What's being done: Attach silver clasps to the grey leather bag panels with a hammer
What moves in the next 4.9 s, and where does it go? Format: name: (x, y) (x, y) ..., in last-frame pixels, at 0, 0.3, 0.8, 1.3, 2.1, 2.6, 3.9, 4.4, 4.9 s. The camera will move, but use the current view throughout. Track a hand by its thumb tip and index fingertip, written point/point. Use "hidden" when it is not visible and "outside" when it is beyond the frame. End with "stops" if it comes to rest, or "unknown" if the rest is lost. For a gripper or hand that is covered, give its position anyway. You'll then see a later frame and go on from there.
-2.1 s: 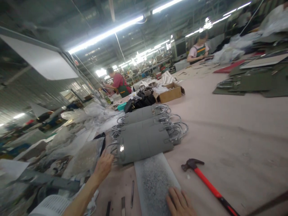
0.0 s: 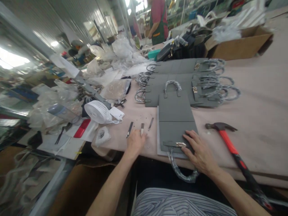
silver two-pronged punch: (142, 130) (143, 130) (148, 137) (150, 144) (153, 140) (154, 141) (157, 140) (160, 140) (165, 141)
left hand: (145, 135)/(142, 134) (143, 135)/(141, 135) (151, 138)/(150, 136) (157, 145)/(157, 142) (161, 141)/(162, 138) (162, 141)/(163, 139) (164, 142)/(166, 141) (166, 143)/(167, 142) (166, 144)/(169, 142)

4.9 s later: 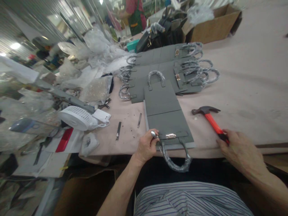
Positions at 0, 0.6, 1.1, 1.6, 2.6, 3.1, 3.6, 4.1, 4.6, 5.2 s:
red and black claw hammer: (218, 130) (217, 132) (236, 116) (220, 122) (197, 131) (259, 107) (186, 141) (212, 126) (215, 136) (215, 136)
silver two-pronged punch: (154, 135) (152, 136) (154, 134) (154, 134) (151, 137) (155, 133) (156, 134) (156, 134) (155, 143) (168, 130)
left hand: (156, 138)/(158, 136) (155, 138)/(157, 136) (155, 139)/(158, 136) (155, 139)/(158, 135) (154, 138)/(156, 136) (156, 139)/(159, 138) (156, 139)/(159, 139) (157, 138)/(159, 137) (158, 141)/(161, 139) (177, 134)/(176, 131)
right hand: (219, 137)/(223, 132) (219, 136)/(219, 138) (224, 127)/(225, 137) unknown

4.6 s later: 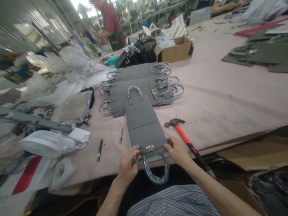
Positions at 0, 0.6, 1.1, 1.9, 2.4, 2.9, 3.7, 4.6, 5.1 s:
red and black claw hammer: (187, 141) (187, 141) (187, 141) (187, 141) (187, 141) (187, 141) (187, 141) (185, 141) (227, 128)
silver two-pronged punch: (135, 158) (146, 141) (149, 137) (144, 136) (141, 134) (140, 136) (152, 138) (161, 141) (163, 141)
left hand: (137, 156)/(140, 153) (153, 146)/(152, 143) (156, 143)/(155, 141) (152, 142)/(150, 141) (150, 139)/(150, 139) (151, 141)/(151, 140) (157, 143)/(158, 140) (160, 144)/(162, 140) (162, 144)/(165, 143)
right hand: (164, 144)/(165, 144) (166, 146)/(168, 144) (168, 148)/(168, 145) (164, 146)/(163, 144) (163, 146)/(160, 146) (162, 146)/(161, 146) (169, 147)/(162, 137) (184, 147)/(186, 147) (220, 141)/(221, 150)

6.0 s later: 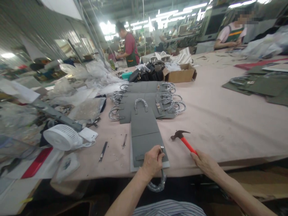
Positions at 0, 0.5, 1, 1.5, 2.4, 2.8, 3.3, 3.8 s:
silver two-pronged punch: (162, 149) (153, 143) (116, 140) (116, 145) stops
left hand: (161, 154)/(163, 153) (156, 146)/(158, 145) (116, 147)/(114, 150) (146, 160)/(145, 159) (135, 164)/(142, 162) (125, 147)/(127, 145) (125, 139)/(124, 140) (119, 139)/(118, 142)
right hand: (192, 150)/(194, 158) (164, 155)/(159, 148) (164, 155)/(160, 148) (162, 154)/(158, 154) (164, 157)/(159, 162) (156, 154)/(155, 155) stops

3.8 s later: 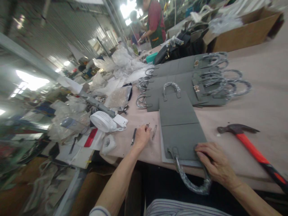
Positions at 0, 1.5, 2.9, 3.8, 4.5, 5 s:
red and black claw hammer: (257, 155) (257, 155) (257, 155) (257, 155) outside hidden
dark flat notched chisel: (134, 136) (163, 141) (171, 148) (176, 147) (180, 146) (180, 147)
left hand: (147, 128)/(146, 131) (167, 143)/(165, 141) (175, 150)/(175, 146) (178, 149)/(181, 149) (181, 150)/(184, 148) (180, 150)/(183, 150)
right hand: (197, 152)/(194, 152) (197, 151)/(194, 152) (197, 152)/(194, 151) (226, 154)/(225, 150) (256, 160)/(256, 167) unknown

